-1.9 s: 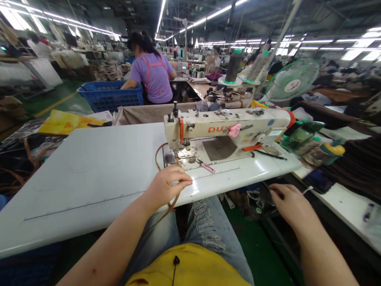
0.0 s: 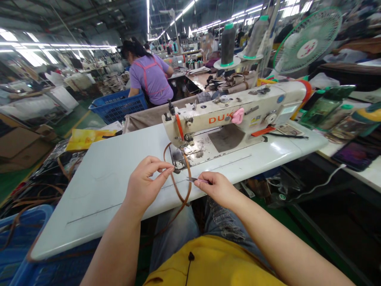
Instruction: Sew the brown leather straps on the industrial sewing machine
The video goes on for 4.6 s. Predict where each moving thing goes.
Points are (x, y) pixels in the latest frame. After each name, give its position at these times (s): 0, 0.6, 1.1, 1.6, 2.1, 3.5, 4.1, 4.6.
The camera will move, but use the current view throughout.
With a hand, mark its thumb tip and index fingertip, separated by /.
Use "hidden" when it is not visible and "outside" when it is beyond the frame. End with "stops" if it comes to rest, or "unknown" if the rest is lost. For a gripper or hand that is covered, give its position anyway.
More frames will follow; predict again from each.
pink thread snips: (195, 180) (224, 156) stops
left hand: (171, 168)/(173, 167) (184, 184)/(186, 182) (171, 158)/(171, 159) (177, 152)/(179, 151) stops
right hand: (194, 181)/(204, 189) (201, 168)/(194, 156) (194, 171)/(188, 168) (193, 171)/(190, 170) (193, 170)/(189, 170) (193, 171)/(190, 170) (193, 171)/(190, 170) (195, 159)/(191, 158)

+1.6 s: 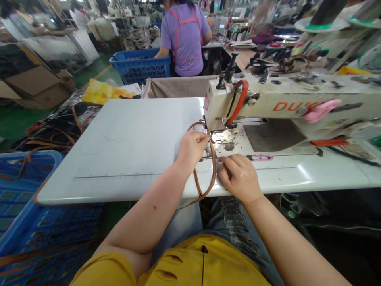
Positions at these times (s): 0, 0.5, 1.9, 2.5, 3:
right hand: (223, 165)/(218, 162) (223, 164)/(217, 162) (223, 165)/(218, 162) (223, 165)/(217, 162) (229, 152)/(223, 149)

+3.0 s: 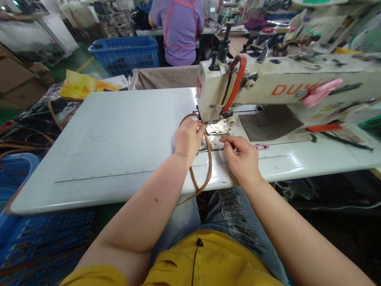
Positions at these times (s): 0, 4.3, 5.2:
left hand: (202, 125)/(203, 127) (204, 133)/(200, 134) (200, 128)/(198, 130)
right hand: (225, 143)/(219, 140) (220, 161)/(222, 158) (218, 163)/(214, 154)

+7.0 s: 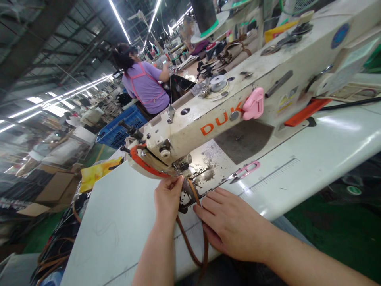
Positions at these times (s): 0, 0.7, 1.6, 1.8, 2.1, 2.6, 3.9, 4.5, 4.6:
brown leather strap: (202, 221) (202, 221) (202, 221) (202, 221) (202, 221) (201, 219) (205, 202) (206, 217) (206, 213)
left hand: (182, 176)/(180, 178) (182, 175)/(184, 176) (181, 182)/(175, 176) (181, 181)/(174, 177) (179, 187)/(179, 184) (175, 183)/(174, 179) (173, 181)/(176, 180) stops
right hand: (204, 225)/(201, 219) (194, 174)/(192, 173) (204, 175)/(213, 175) (194, 218)/(209, 214) outside (208, 256)/(196, 241) (215, 236)/(224, 241) (189, 212)/(188, 201) (187, 203)/(185, 193)

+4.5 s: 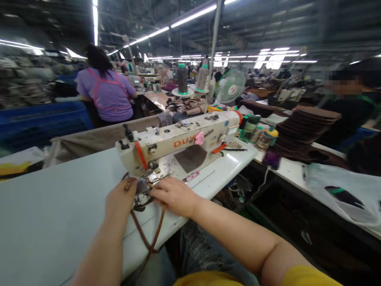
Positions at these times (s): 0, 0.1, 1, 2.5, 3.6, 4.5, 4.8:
left hand: (135, 181)/(136, 181) (134, 181)/(137, 180) (134, 180)/(141, 176) (136, 181)/(141, 180) (138, 188)/(139, 192) (137, 185)/(139, 188) (136, 184)/(138, 187)

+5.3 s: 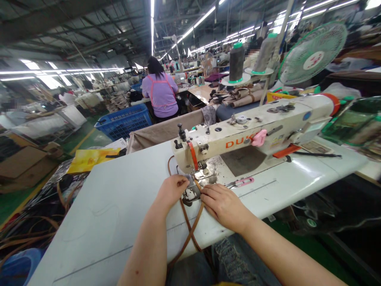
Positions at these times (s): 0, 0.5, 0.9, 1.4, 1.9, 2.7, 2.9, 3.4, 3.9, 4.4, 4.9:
brown leather strap: (202, 207) (200, 204) (201, 203) (201, 194) (201, 196) (200, 199) (200, 200) (185, 212) (189, 229) (189, 233) (184, 246)
left hand: (187, 181)/(189, 184) (187, 182)/(189, 186) (180, 177)/(182, 179) (175, 157)/(175, 149) (167, 161)/(165, 163) (160, 176)/(161, 183) (160, 180)/(162, 186) (168, 216)/(177, 207) (180, 222)/(184, 214) (186, 229)/(187, 220) (179, 225)/(182, 222)
right hand: (203, 203)/(200, 200) (203, 201)/(199, 198) (206, 199)/(199, 196) (206, 200)/(198, 198) (205, 200)/(198, 198) (207, 199)/(200, 197) (206, 200)/(199, 198) (189, 202)/(185, 199) (180, 207)/(181, 208) (188, 221)/(188, 217) (181, 227)/(178, 223)

